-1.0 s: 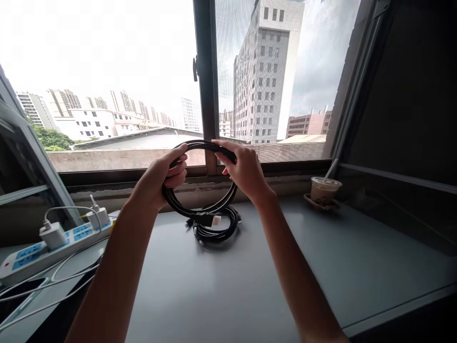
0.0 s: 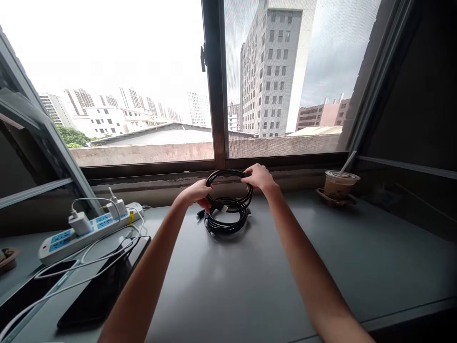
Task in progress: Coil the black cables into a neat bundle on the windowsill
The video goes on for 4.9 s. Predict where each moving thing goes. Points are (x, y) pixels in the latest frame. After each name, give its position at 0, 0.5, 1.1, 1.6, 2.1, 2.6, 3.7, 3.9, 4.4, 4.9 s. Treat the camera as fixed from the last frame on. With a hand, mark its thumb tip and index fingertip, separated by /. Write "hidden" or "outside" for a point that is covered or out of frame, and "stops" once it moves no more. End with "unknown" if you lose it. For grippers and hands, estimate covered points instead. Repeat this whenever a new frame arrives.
coiled black cable: (228, 191) (224, 208) (225, 209) (225, 209) (224, 210) (224, 208) (227, 212) stops
left hand: (213, 193)/(215, 191) (211, 211)/(210, 213) (196, 190)/(195, 201) (204, 205)/(200, 225) (214, 212)/(203, 230) (215, 214)/(206, 230) (218, 218)/(213, 205) (221, 217)/(216, 214) (194, 210)/(196, 210) (202, 225)/(201, 224)
right hand: (244, 181)/(243, 176) (239, 199)/(242, 199) (255, 185)/(258, 188) (251, 201)/(253, 207) (238, 209)/(237, 194) (242, 207)/(239, 198) (241, 208)/(237, 200) (240, 208)/(236, 200) (251, 200)/(244, 199) (249, 212)/(251, 208)

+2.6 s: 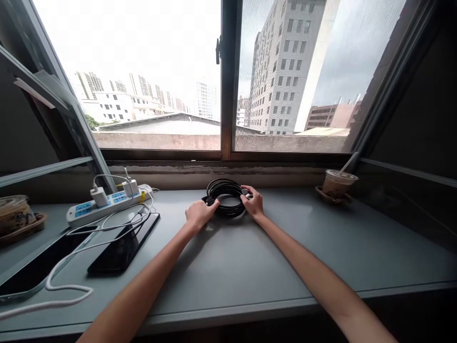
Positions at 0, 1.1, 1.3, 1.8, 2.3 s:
left hand: (218, 199)/(208, 213) (221, 203)/(216, 192) (223, 202)/(219, 200) (199, 194)/(201, 195) (205, 209)/(204, 208)
right hand: (243, 196)/(241, 188) (242, 196)/(238, 189) (241, 197)/(238, 189) (251, 190)/(246, 189) (249, 202)/(251, 199)

